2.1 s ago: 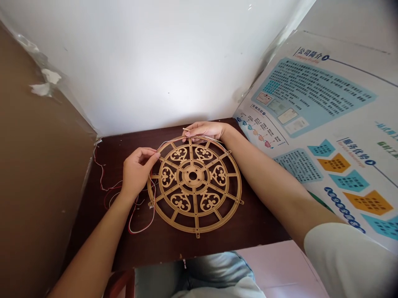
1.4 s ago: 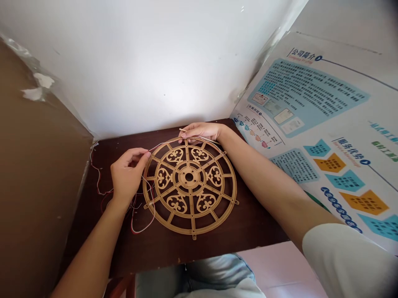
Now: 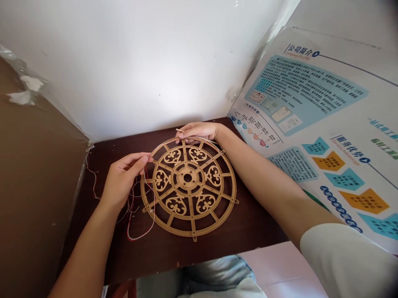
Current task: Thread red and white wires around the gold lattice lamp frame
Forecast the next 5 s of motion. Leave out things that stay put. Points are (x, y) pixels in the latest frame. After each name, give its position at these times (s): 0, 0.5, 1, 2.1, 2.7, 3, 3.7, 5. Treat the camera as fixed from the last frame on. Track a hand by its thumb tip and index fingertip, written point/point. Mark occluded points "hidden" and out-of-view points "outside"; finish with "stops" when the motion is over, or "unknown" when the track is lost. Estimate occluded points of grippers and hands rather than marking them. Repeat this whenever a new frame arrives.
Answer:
round gold lattice lamp frame: (188, 178) (188, 177) (188, 177) (194, 188) (190, 184) stops
red and white wires: (132, 201) (133, 202) (132, 202) (118, 190) (117, 184) (116, 185) stops
thin wooden stick: (180, 130) (180, 130) (180, 130) (171, 153) (168, 150) stops
left hand: (149, 157)/(149, 154) (149, 157)/(148, 156) (152, 159)/(152, 157) (161, 166)/(163, 165) (159, 166)/(163, 164) (159, 166)/(164, 163) (161, 168)/(162, 164) (163, 164)/(158, 161)
right hand: (177, 137)/(177, 143) (176, 137)/(177, 143) (175, 138)/(176, 145) (167, 168)/(167, 174) (161, 167)/(167, 174) (160, 169)/(168, 172) (163, 170)/(171, 170) (158, 168)/(166, 169)

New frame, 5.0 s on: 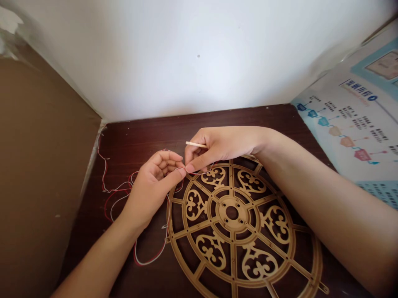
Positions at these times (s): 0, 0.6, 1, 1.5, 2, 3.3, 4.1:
thin wooden stick: (197, 145) (192, 151) (187, 158) (182, 162) (183, 160) (177, 163) (195, 149)
left hand: (190, 168)/(181, 161) (187, 169)/(176, 162) (185, 167)/(173, 162) (182, 165)/(169, 162) (181, 165)/(169, 162) (182, 169)/(171, 162) (185, 164)/(175, 161)
right hand: (184, 176)/(193, 175) (182, 173)/(207, 169) (184, 170)/(203, 169) (187, 164)/(198, 172) (189, 164)/(196, 171) (183, 164)/(191, 170) (190, 167)/(194, 173)

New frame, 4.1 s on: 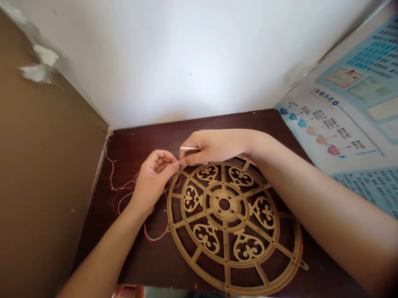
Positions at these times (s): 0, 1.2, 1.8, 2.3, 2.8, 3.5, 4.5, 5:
round gold lattice lamp frame: (225, 204) (226, 206) (226, 205) (225, 206) (225, 205) (227, 214) (227, 207) (229, 207)
thin wooden stick: (190, 149) (196, 145) (197, 144) (189, 146) (192, 142) (202, 143) (214, 133) (217, 124)
right hand: (186, 165)/(190, 170) (191, 165)/(193, 167) (193, 165)/(193, 167) (182, 168)/(187, 169) (182, 158)/(191, 163) (208, 167)/(205, 163) (211, 159)/(215, 154) (211, 154)/(218, 149)

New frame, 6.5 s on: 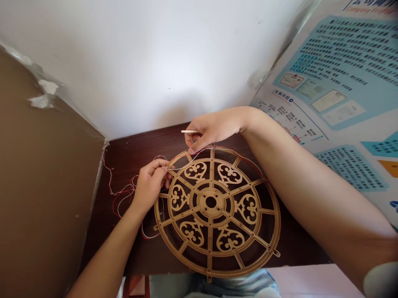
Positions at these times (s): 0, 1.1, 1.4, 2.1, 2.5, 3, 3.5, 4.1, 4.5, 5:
round gold lattice lamp frame: (211, 202) (210, 203) (210, 200) (213, 210) (210, 196) (208, 192) stops
red and white wires: (126, 195) (128, 194) (128, 194) (134, 220) (140, 212) (124, 197) (126, 195) stops
thin wooden stick: (190, 132) (188, 136) (191, 134) (188, 142) (194, 131) (195, 129) (195, 128) (195, 129) stops
left hand: (169, 169)/(173, 169) (172, 171)/(172, 172) (171, 170)/(172, 170) (173, 177)/(174, 180) (168, 162)/(166, 166) (171, 164)/(166, 163) (172, 166)/(168, 160) (171, 165)/(171, 160) (171, 165)/(170, 161) (169, 163)/(172, 162)
right hand: (190, 155)/(197, 152) (189, 158)/(196, 155) (191, 155)/(197, 154) (190, 163)/(196, 161) (192, 155)/(200, 150) (194, 149)/(200, 147) stops

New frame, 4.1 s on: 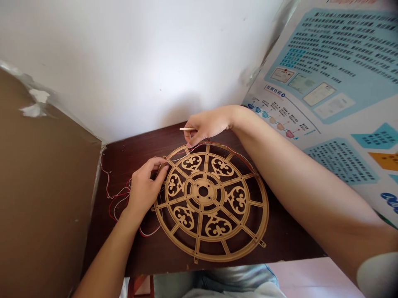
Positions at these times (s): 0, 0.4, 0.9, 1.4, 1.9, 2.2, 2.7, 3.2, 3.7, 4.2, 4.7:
round gold lattice lamp frame: (203, 191) (202, 192) (201, 192) (195, 194) (187, 200) (186, 201) (185, 210) (197, 185) (189, 161) (194, 189) (189, 205)
red and white wires: (122, 197) (122, 197) (122, 197) (122, 197) (122, 198) (120, 200) (112, 198) (135, 206) (139, 210) (131, 223) (122, 230)
thin wooden stick: (188, 129) (187, 130) (186, 131) (185, 132) (188, 141) (185, 140) (173, 150) (185, 121) (195, 103) (182, 133) hidden
left hand: (167, 166)/(166, 161) (166, 166)/(166, 162) (164, 164)/(167, 163) (163, 163)/(167, 161) (165, 162)/(169, 158) (165, 163)/(167, 162) (164, 165)/(165, 166) (150, 155)/(150, 169) (160, 169)/(159, 171) (162, 162)/(164, 160) (160, 167)/(163, 165)
right hand: (189, 150)/(194, 147) (188, 149)/(194, 147) (187, 149)/(193, 147) (187, 151)/(194, 149) (191, 159)/(199, 155) (181, 156)/(193, 152) (163, 168)/(180, 164) (172, 137)/(189, 140) (181, 113)/(192, 122) (168, 143)/(182, 150) (168, 151)/(167, 148)

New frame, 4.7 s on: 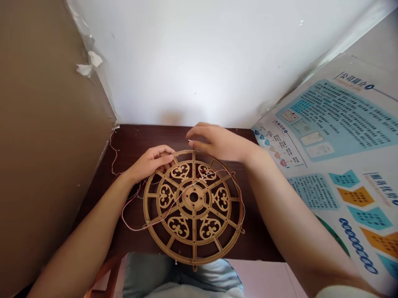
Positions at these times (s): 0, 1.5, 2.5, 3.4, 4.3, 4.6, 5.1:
round gold lattice lamp frame: (194, 197) (180, 245) (182, 230) (181, 225) stops
red and white wires: (129, 204) (134, 220) (162, 216) (155, 216) (153, 218) (155, 218) (155, 215)
left hand: (178, 157)/(177, 157) (181, 190)/(194, 190) (203, 191)/(193, 191) (196, 185)/(200, 186) (195, 184)/(197, 186) (197, 184)/(201, 188) (195, 184)/(202, 189)
right hand: (190, 145)/(186, 143) (201, 218)/(202, 218) (214, 189)/(211, 185) (206, 178)/(201, 176) (201, 179)/(203, 183) stops

